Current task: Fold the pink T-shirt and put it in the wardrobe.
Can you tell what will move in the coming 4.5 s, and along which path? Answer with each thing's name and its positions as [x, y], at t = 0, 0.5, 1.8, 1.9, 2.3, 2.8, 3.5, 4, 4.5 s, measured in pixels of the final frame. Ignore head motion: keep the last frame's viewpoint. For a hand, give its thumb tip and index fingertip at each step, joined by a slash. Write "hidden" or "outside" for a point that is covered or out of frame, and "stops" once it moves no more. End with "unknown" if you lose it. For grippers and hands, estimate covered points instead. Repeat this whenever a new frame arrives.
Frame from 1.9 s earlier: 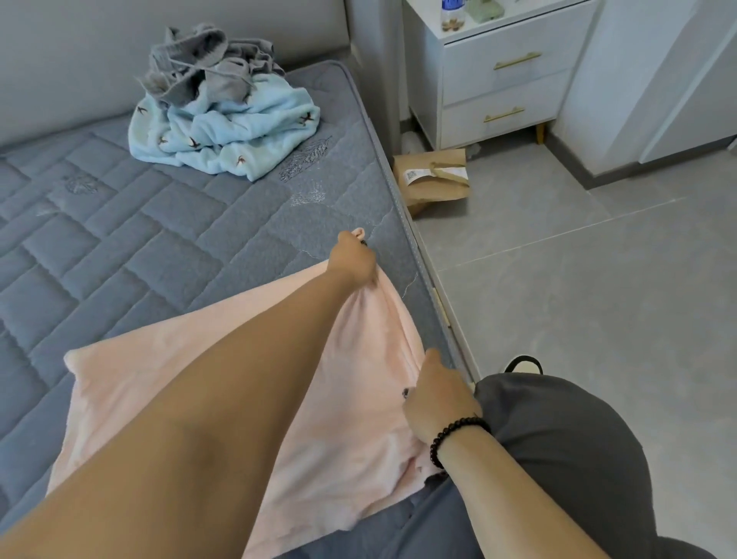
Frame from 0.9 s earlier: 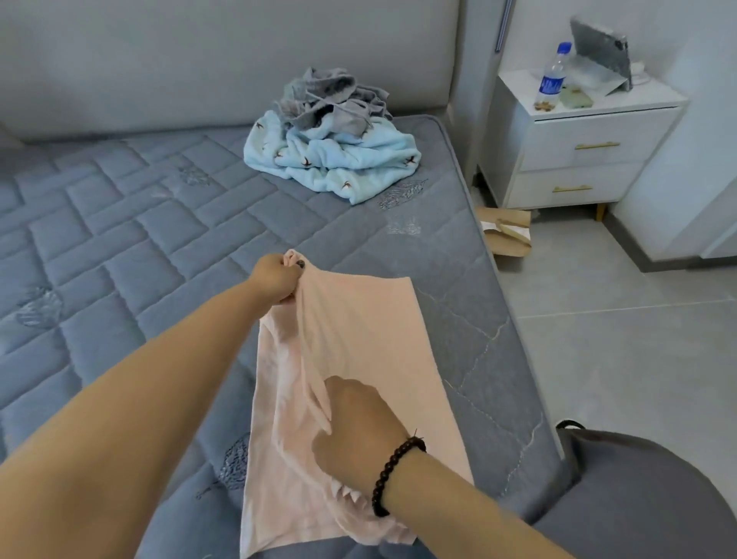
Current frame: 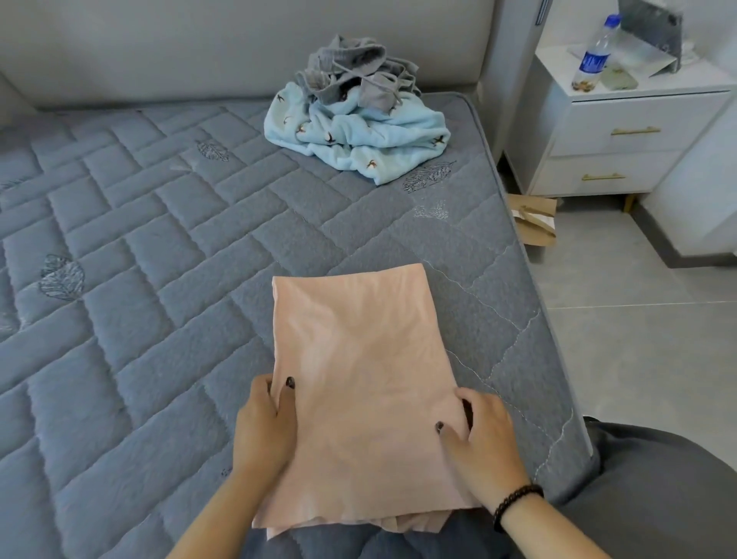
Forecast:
pink T-shirt: [363, 398] [370, 394] [378, 371] [377, 370] [375, 374] [373, 363] [376, 373] [521, 414] outside
left hand: [284, 378]/[285, 388] [295, 456]/[283, 465] [293, 373]/[284, 365] [303, 399]/[291, 391] [285, 404]/[286, 423] [363, 382]/[351, 344] [342, 373]/[301, 385] [441, 379]/[438, 385] outside
right hand: [442, 422]/[450, 390] [459, 444]/[463, 441] [458, 362]/[469, 339] [459, 378]/[467, 367] [463, 379]/[468, 381] [395, 384]/[387, 349] [415, 356]/[442, 342] [610, 387]/[606, 374] outside

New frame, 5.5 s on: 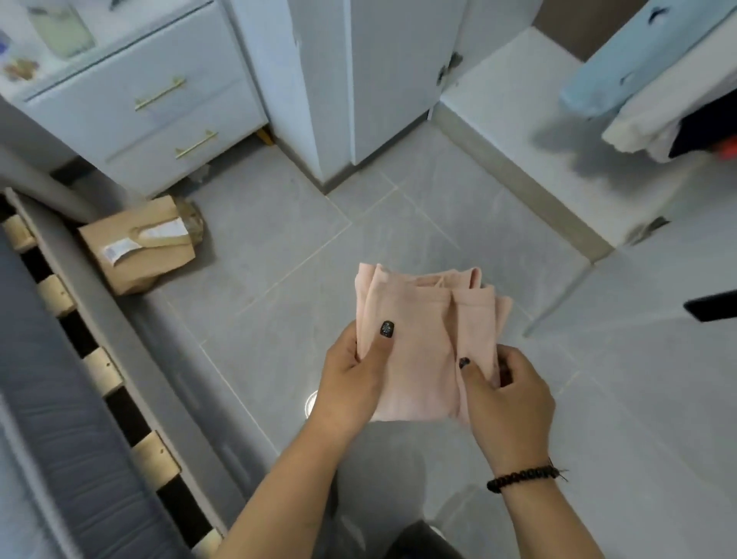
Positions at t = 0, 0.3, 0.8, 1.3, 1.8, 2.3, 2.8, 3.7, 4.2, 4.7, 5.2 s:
pink T-shirt: [424, 346] outside hidden hidden hidden hidden hidden hidden hidden hidden hidden
left hand: [390, 324]/[399, 325] outside unknown
right hand: [465, 358]/[471, 356] [607, 85]/[625, 41] unknown

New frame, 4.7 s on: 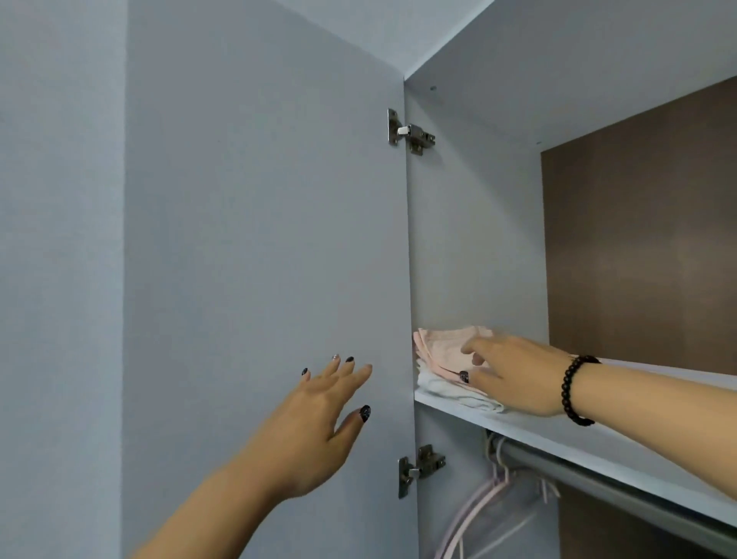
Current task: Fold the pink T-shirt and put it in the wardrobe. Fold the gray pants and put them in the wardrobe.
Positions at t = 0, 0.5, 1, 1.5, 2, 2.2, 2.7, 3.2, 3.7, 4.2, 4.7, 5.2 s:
left hand: [365, 400]/[375, 353] outside/[186, 451] outside unknown
right hand: [463, 366]/[456, 345] [265, 538]/[297, 446] outside outside unknown

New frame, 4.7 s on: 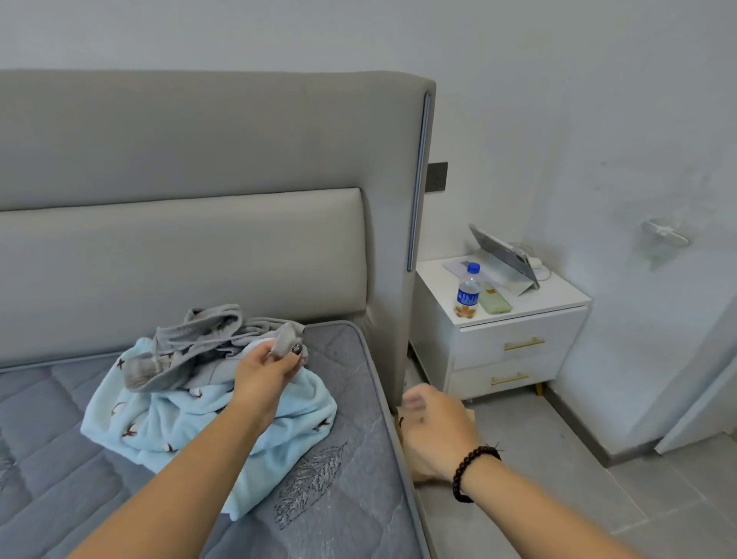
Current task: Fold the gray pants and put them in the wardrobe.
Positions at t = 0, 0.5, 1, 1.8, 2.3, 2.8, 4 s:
gray pants: [219, 349] [353, 417] [399, 468] outside outside outside [708, 539]
left hand: [295, 359]/[296, 347] [403, 398]/[392, 363] [355, 465]/[376, 471] outside outside outside outside
right hand: [405, 414]/[397, 396] [403, 378]/[397, 375] [566, 415]/[551, 412] outside outside outside outside

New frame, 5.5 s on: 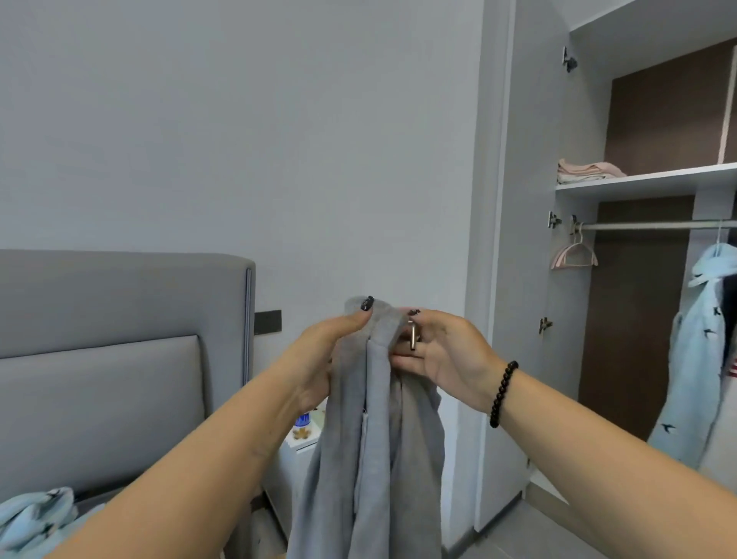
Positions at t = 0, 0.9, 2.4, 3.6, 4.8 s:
gray pants: [368, 444] [239, 462] [94, 494] outside outside
left hand: [380, 318]/[385, 330] [233, 319]/[247, 273] [83, 348]/[103, 302] [94, 427]/[118, 409] outside
right hand: [405, 323]/[382, 320] [289, 417]/[299, 348] [156, 468]/[156, 411] [265, 434]/[270, 389] outside

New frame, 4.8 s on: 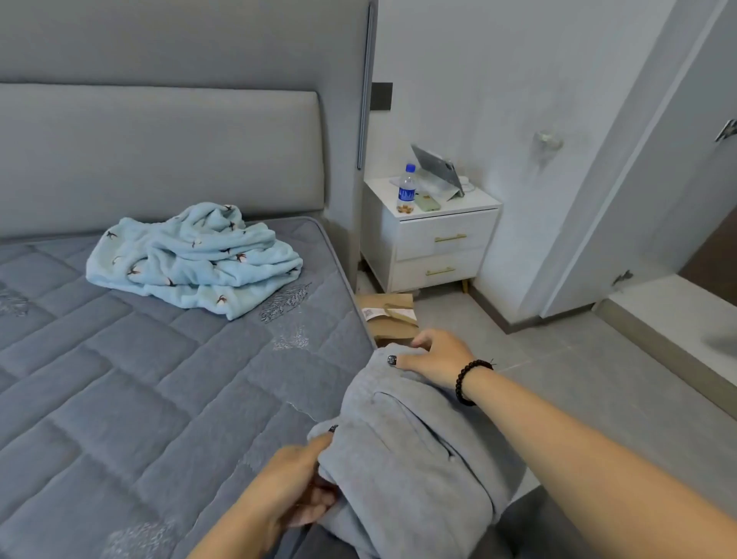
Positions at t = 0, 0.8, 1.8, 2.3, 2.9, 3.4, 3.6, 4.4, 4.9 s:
gray pants: [415, 455] [444, 443] [561, 356] [618, 294] outside outside outside outside outside
left hand: [340, 431]/[337, 481] [414, 371]/[393, 341] [560, 342]/[544, 333] [602, 293]/[579, 281] outside outside outside outside outside
right hand: [388, 358]/[408, 352] [464, 373]/[468, 365] [596, 366]/[601, 357] [665, 316]/[681, 300] outside outside outside outside outside

